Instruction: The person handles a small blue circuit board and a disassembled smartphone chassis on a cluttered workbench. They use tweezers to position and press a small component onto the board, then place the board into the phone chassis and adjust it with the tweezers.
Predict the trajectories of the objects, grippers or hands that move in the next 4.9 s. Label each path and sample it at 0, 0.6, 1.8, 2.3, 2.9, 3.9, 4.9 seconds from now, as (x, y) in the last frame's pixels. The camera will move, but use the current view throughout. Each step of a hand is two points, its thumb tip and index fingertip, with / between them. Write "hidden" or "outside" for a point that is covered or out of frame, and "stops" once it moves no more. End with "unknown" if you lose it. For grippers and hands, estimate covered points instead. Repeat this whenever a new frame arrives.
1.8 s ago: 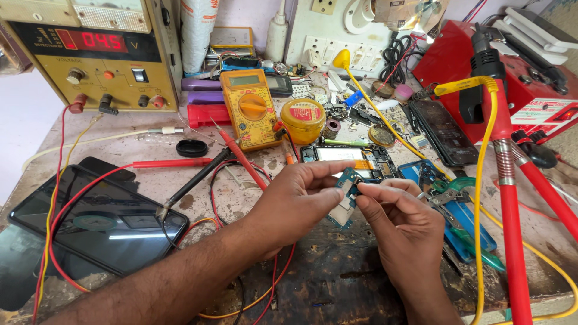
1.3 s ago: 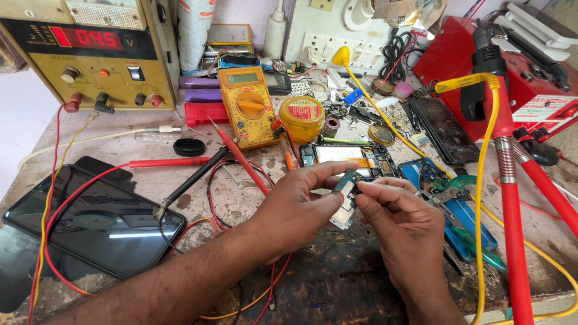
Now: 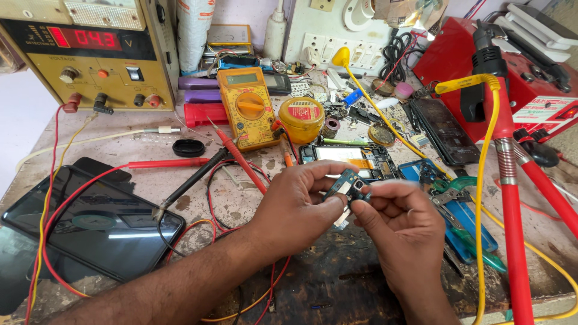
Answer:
small blue circuit board: (345, 194) (351, 193) (353, 199) (346, 212) (342, 229) (346, 238) (347, 192)
left hand: (342, 200)/(353, 174) (346, 201)/(353, 172) (350, 212)/(357, 175) (336, 200)/(361, 197) (338, 209)/(354, 217) (342, 214)/(353, 224) (343, 215)/(351, 205)
right hand: (359, 207)/(372, 187) (360, 205)/(382, 177) (365, 203)/(376, 184) (350, 223)/(352, 199) (346, 240)/(346, 220) (354, 238)/(354, 227) (362, 201)/(369, 192)

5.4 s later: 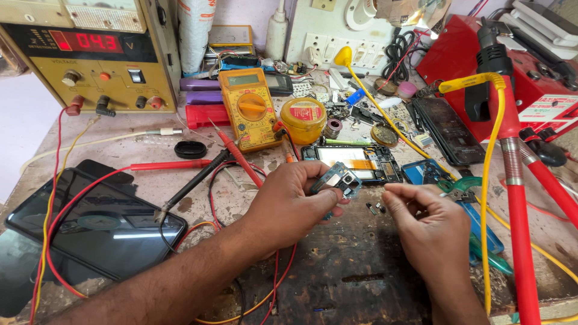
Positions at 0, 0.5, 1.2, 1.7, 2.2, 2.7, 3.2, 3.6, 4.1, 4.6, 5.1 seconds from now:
small blue circuit board: (336, 183) (335, 183) (337, 183) (338, 184) (346, 188) (347, 189) (354, 195) (355, 195) (358, 199) (359, 199) (367, 204)
tiny flex connector component: (371, 209) (371, 209) (371, 209) (370, 206) (368, 204) (360, 204) (355, 219) (355, 220) hidden hidden hidden
left hand: (339, 193)/(344, 192) (339, 186)/(350, 179) (337, 198)/(350, 175) (339, 196)/(347, 176) (344, 197)/(349, 182) (350, 202)/(352, 183) (354, 209)/(354, 185) (353, 211)/(353, 188) (352, 216)/(356, 200) (355, 215)/(359, 198) (361, 218)/(365, 197)
right hand: (388, 196)/(390, 186) (368, 209)/(370, 199) (395, 201)/(397, 189) (373, 213)/(375, 200) (377, 214)/(375, 201) (372, 215)/(368, 202) (372, 213)/(384, 201) (371, 214)/(384, 195) (368, 218)/(387, 185) (370, 221)/(396, 183) (377, 220)/(401, 186)

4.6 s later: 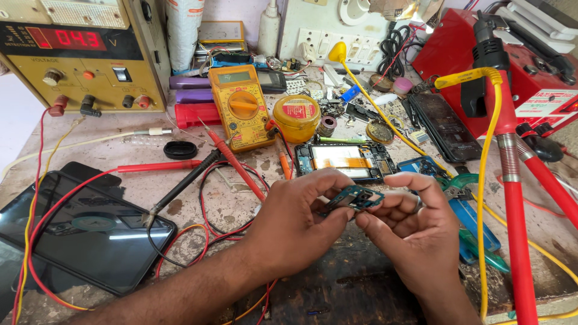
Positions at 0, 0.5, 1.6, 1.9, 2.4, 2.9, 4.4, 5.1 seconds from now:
small blue circuit board: (352, 199) (360, 203) (360, 200) (330, 178) (326, 185) (338, 192) (339, 199) (340, 201)
tiny flex connector component: hidden hidden hidden (345, 189) (346, 200) (346, 211) hidden hidden
tiny black camera module: (375, 207) (375, 207) (375, 207) (375, 207) (373, 206) (385, 203) (353, 209) (352, 215)
left hand: (348, 215)/(351, 197) (354, 218)/(358, 197) (352, 215)/(356, 201) (337, 191)/(336, 173) (337, 201)/(326, 172) (336, 207)/(341, 181) (342, 218)/(355, 192) (343, 220)/(353, 194)
right hand: (363, 220)/(389, 181) (370, 219)/(395, 184) (368, 216)/(383, 185) (408, 184)/(410, 170) (376, 211)/(380, 204) (395, 208)/(395, 198) (361, 222)/(362, 205) (358, 228)/(360, 213)

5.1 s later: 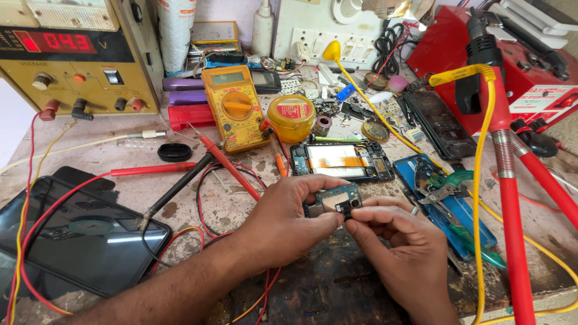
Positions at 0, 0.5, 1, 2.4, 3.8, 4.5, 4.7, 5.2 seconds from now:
small blue circuit board: (335, 201) (337, 202) (340, 204) (336, 203) (346, 206) (327, 188) (329, 191) (334, 198)
tiny flex connector component: hidden hidden hidden (344, 228) hidden (333, 205) (334, 210) (335, 219)
tiny black camera module: (348, 216) (351, 216) (350, 215) (350, 215) hidden hidden (359, 201) (343, 206)
left hand: (338, 220)/(348, 195) (340, 220)/(353, 195) (338, 223)/(353, 197) (342, 223)/(354, 196) (342, 228)/(351, 178) (316, 197)/(327, 172) (322, 200)/(333, 178) (329, 207)/(338, 179)
right hand: (354, 229)/(355, 213) (358, 226)/(361, 211) (358, 229)/(361, 215) (359, 229)/(361, 210) (355, 215)/(363, 201) (358, 218)/(359, 201) (366, 208)/(365, 182) (353, 212)/(353, 199)

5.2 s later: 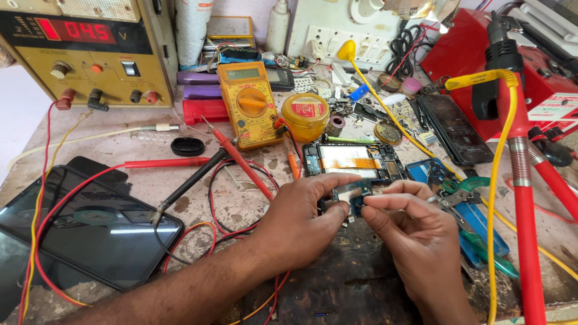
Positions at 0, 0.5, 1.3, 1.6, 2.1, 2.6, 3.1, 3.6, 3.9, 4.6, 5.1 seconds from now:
small blue circuit board: (350, 198) (351, 206) (350, 210) (352, 210) (354, 211) (357, 206) (357, 211) (359, 211) (340, 174) (344, 181) (348, 187)
tiny flex connector component: (350, 218) (351, 229) (351, 232) (351, 233) hidden hidden hidden hidden hidden (347, 202) (353, 208)
left hand: (346, 206)/(355, 179) (346, 211)/(358, 186) (346, 218)/(362, 196) (345, 219)/(365, 196) (349, 220)/(365, 197) (349, 219)/(368, 197) (355, 224)/(374, 196) (359, 223)/(379, 197) (346, 185)/(351, 161) (341, 195)/(350, 166) (348, 202)/(359, 173)
right hand: (369, 213)/(369, 199) (370, 215)/(372, 203) (367, 227)/(365, 208) (369, 229)/(368, 211) (370, 230)/(368, 212) (368, 228)/(371, 213) (370, 227)/(376, 215) (373, 223)/(378, 213) (386, 205)/(384, 194) (372, 209)/(372, 191) (368, 208)/(368, 194)

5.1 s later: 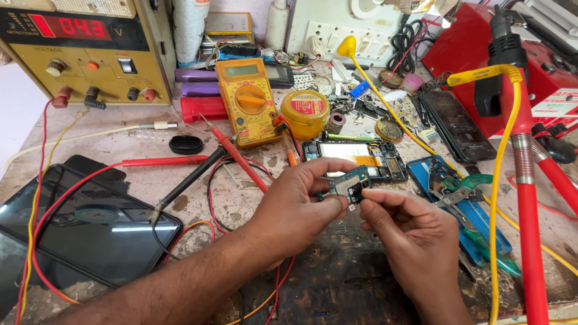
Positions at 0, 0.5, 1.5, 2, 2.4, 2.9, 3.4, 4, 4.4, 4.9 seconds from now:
small blue circuit board: (347, 186) (344, 189) (354, 190) (355, 195) (357, 201) (359, 202) (360, 195) (353, 198) (352, 199) (354, 192)
tiny flex connector component: (351, 207) hidden hidden hidden hidden hidden hidden (357, 225) (357, 226) hidden
tiny black camera module: (359, 196) (356, 200) (361, 202) (364, 203) (366, 207) (368, 207) (367, 204) (361, 205) (360, 202) (359, 198)
left hand: (347, 201)/(358, 171) (347, 204)/(355, 182) (353, 206)/(363, 181) (353, 209)/(367, 185) (356, 215)/(369, 192) (363, 215)/(372, 193) (360, 207)/(371, 186) (355, 215)/(366, 192) (352, 211)/(360, 187) (357, 211)/(356, 183)
right hand: (367, 207)/(367, 193) (364, 209)/(363, 195) (367, 215)/(379, 187) (369, 215)/(383, 191) (370, 217)/(385, 196) (372, 217)/(387, 195) (372, 216)/(380, 192) (372, 214)/(374, 188) (365, 210)/(361, 195) (369, 216)/(367, 187)

